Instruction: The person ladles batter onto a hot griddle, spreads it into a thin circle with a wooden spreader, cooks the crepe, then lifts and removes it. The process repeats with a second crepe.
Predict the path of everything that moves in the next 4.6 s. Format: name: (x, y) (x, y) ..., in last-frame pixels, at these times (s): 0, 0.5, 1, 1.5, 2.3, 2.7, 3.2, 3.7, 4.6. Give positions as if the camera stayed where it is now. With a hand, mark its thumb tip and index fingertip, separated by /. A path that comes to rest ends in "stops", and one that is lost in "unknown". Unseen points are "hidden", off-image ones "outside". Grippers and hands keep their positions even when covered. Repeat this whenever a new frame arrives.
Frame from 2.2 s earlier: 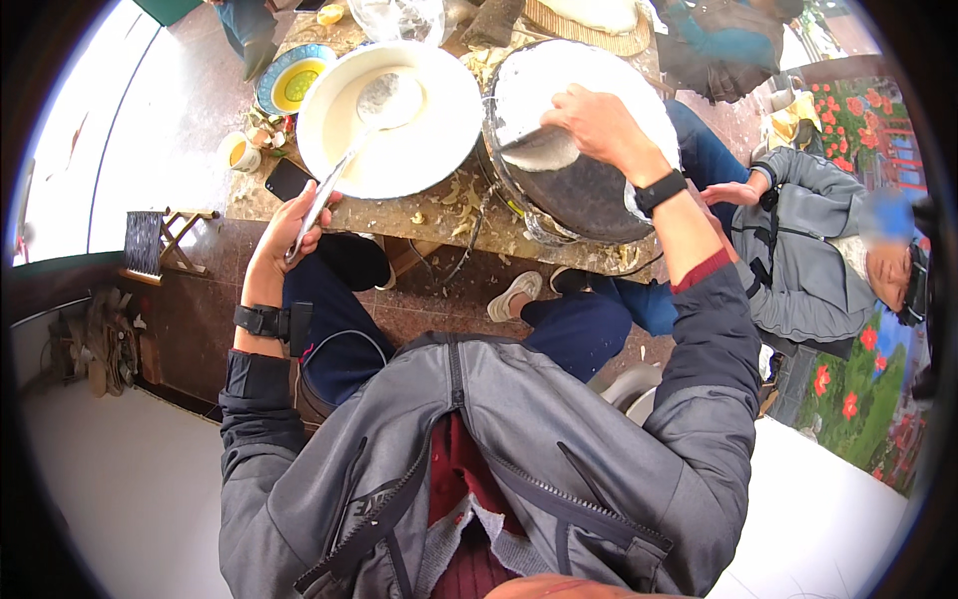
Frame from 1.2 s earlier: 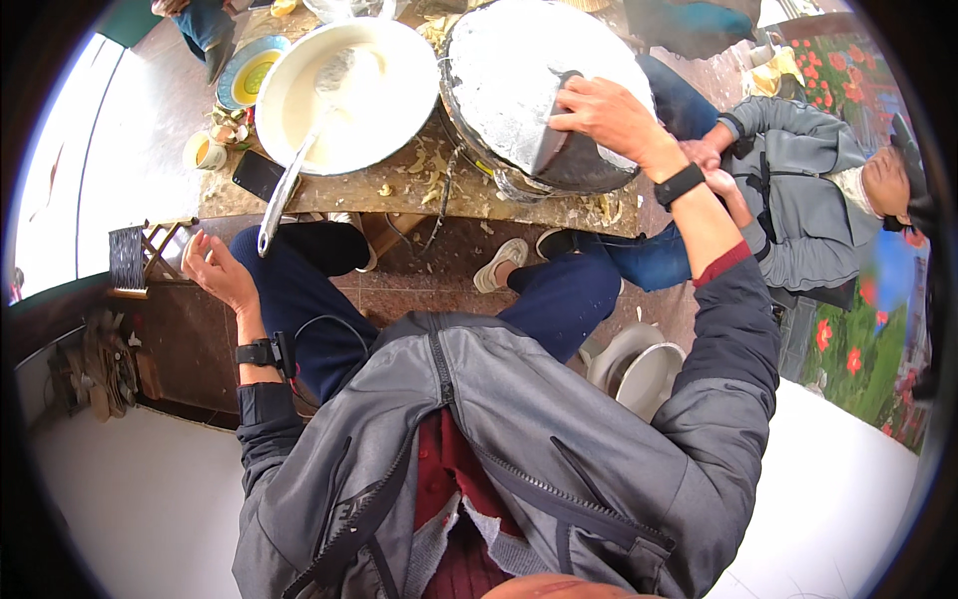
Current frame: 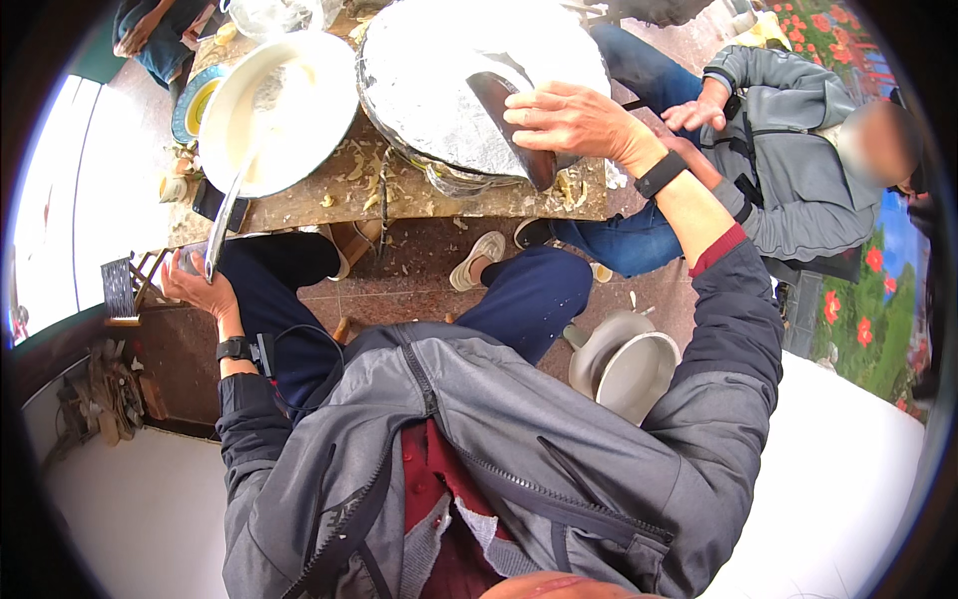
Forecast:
dark wooden spreader: (512, 127) (551, 101) (605, 64) (577, 114) (472, 32) (581, 84) (476, 25) (476, 48) (292, 89)
right hand: (547, 132)/(531, 131) (576, 107)/(565, 105) (624, 79)/(634, 63) (582, 88)/(596, 102) (496, 37)/(491, 33) (581, 57)/(598, 57) (477, 16)/(490, 10) (470, 32)/(487, 28) (293, 102)/(307, 93)

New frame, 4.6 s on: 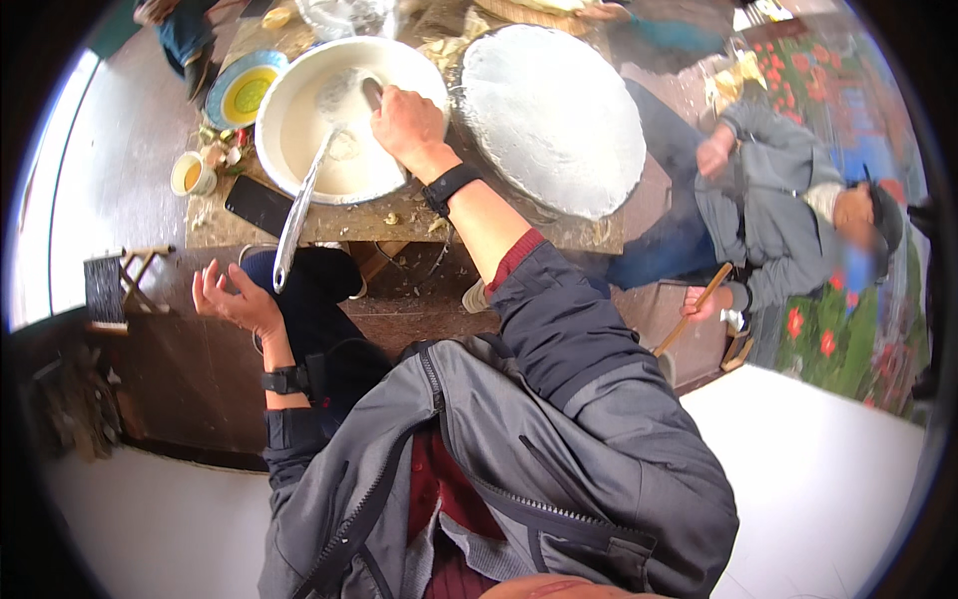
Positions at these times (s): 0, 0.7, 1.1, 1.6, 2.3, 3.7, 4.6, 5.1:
dark wooden spreader: (374, 96) (637, 161) (627, 184) (590, 153) (542, 97) (506, 113) (551, 110) (549, 32)
right hand: (375, 110)/(387, 103) (635, 154)/(653, 144) (626, 185)/(646, 181) (602, 146)/(607, 155) (554, 120)/(563, 109) (542, 115)/(525, 104) (564, 125)/(571, 95) (559, 47)/(560, 30)

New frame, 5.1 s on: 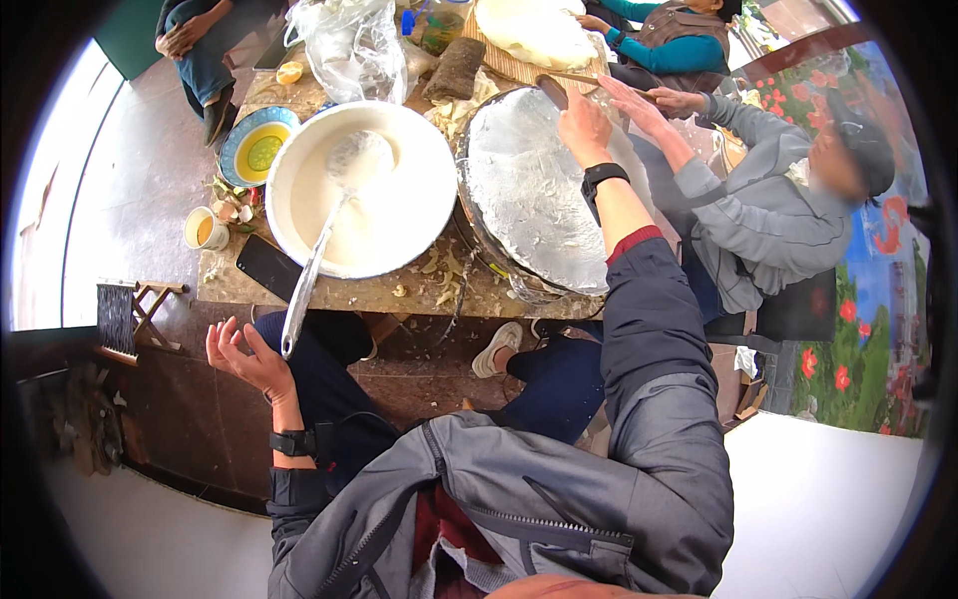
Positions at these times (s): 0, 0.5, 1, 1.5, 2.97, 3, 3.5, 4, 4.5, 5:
dark wooden spreader: (555, 94) (503, 142) (537, 236) (570, 260) (591, 104) (602, 106) (593, 105) (532, 108) (508, 176) (518, 230)
right hand: (566, 111)/(566, 92) (528, 148)/(512, 136) (575, 236)/(554, 228) (589, 271)/(591, 242) (587, 100)/(599, 95) (597, 101)/(610, 98) (602, 121)/(610, 111) (547, 123)/(552, 112) (529, 183)/(528, 171) (543, 243)/(546, 233)

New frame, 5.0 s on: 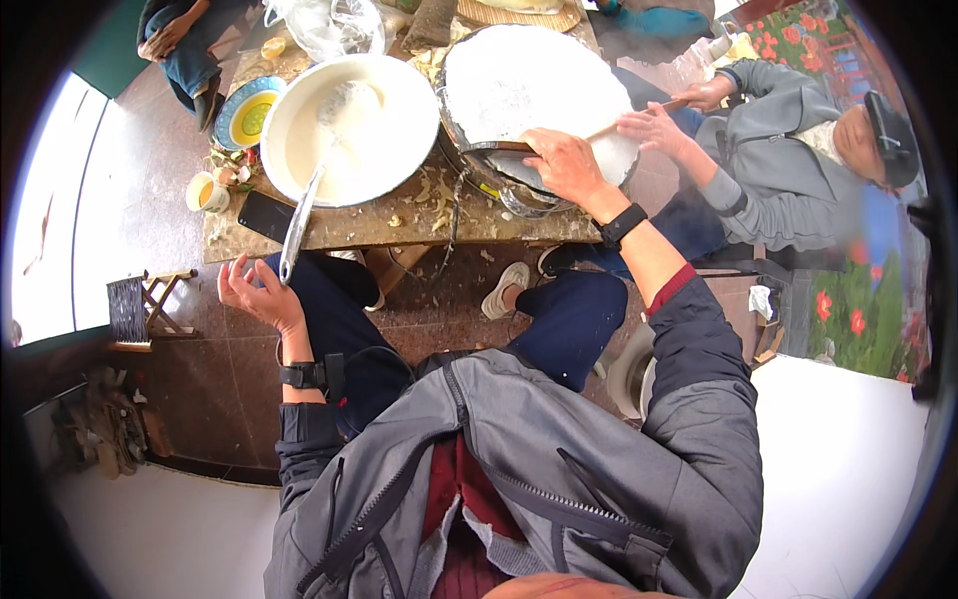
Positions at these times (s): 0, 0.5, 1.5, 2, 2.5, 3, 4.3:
dark wooden spreader: (501, 147) (551, 180) (604, 153) (565, 148) (504, 88) (505, 122) (588, 59)
right hand: (527, 157)/(529, 146) (574, 191)/(570, 170) (609, 176)/(621, 172) (567, 170)/(581, 165) (508, 79)/(520, 75) (534, 132)/(528, 117) (592, 68)/(602, 63)

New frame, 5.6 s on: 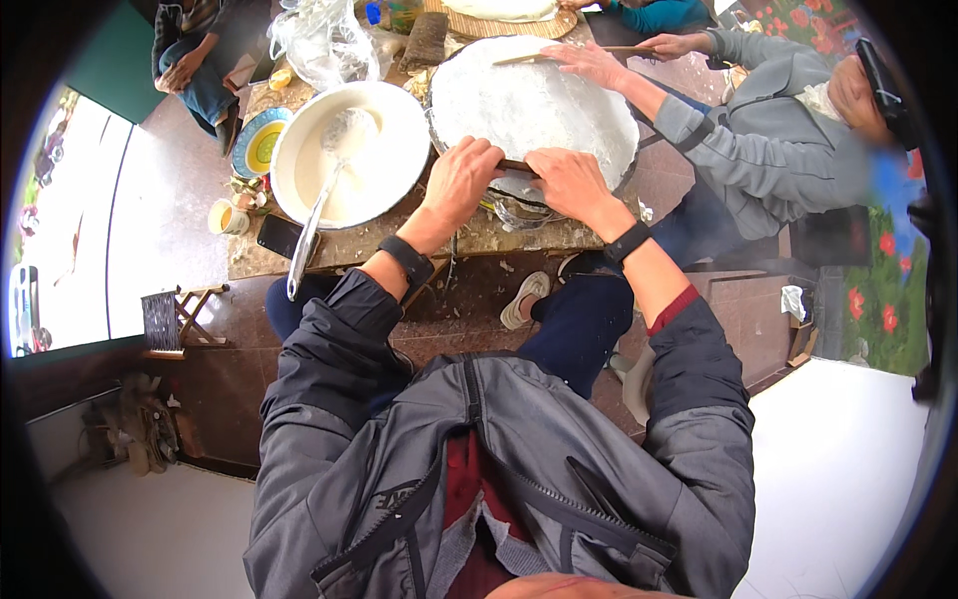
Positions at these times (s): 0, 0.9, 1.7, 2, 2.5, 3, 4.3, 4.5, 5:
dark wooden spreader: (513, 166) (477, 101) (534, 52) (500, 66) (487, 103) (505, 147) (543, 144) (536, 145) (546, 83)
left hand: (499, 173)/(498, 158) (457, 105)/(454, 97) (514, 44)/(517, 35) (475, 65)/(476, 54) (459, 104)/(457, 95) (477, 151)/(474, 138) (522, 132)/(520, 129) (506, 133)/(502, 129) (521, 77)/(520, 67)
right hand: (538, 179)/(539, 168) (510, 105)/(500, 103) (555, 63)/(561, 59) (526, 74)/(529, 68) (511, 107)/(513, 95) (531, 154)/(532, 138) (565, 164)/(565, 155) (564, 159)/(563, 147) (568, 92)/(571, 82)

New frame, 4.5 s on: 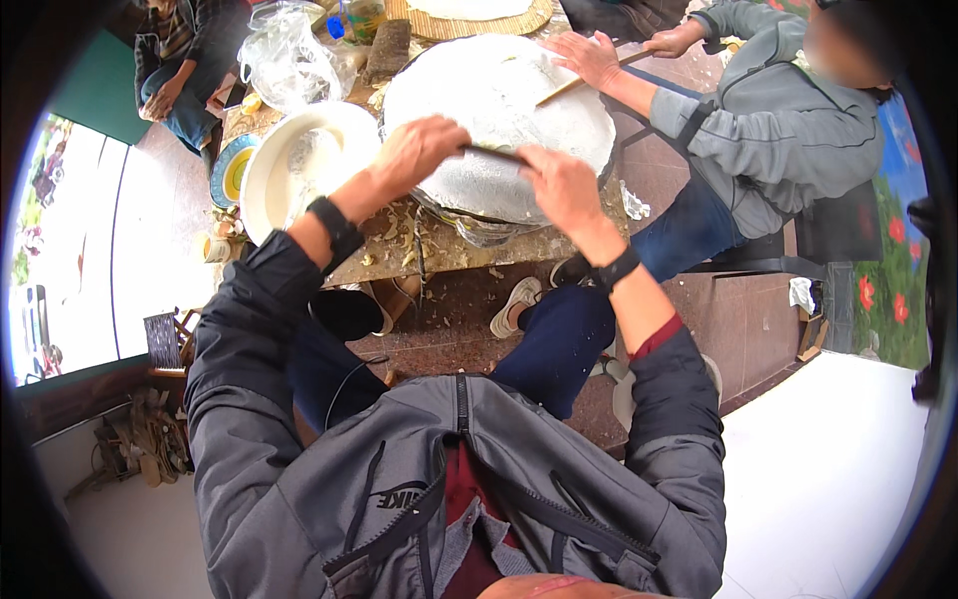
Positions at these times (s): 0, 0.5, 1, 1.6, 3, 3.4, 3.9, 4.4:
dark wooden spreader: (494, 156) (508, 84) (518, 144) (508, 187) (448, 134) (479, 186) (466, 92) (453, 68)
left hand: (461, 146)/(457, 142) (479, 81)/(478, 70) (487, 142)/(486, 129) (476, 184)/(474, 169) (410, 134)/(413, 127) (441, 193)/(445, 188) (433, 89)/(431, 76) (426, 71)/(424, 60)
right hand: (526, 169)/(524, 156) (532, 91)/(535, 80) (542, 157)/(548, 141) (534, 198)/(545, 187) (492, 142)/(474, 127) (518, 186)/(505, 175) (492, 85)/(491, 71) (478, 72)/(482, 56)

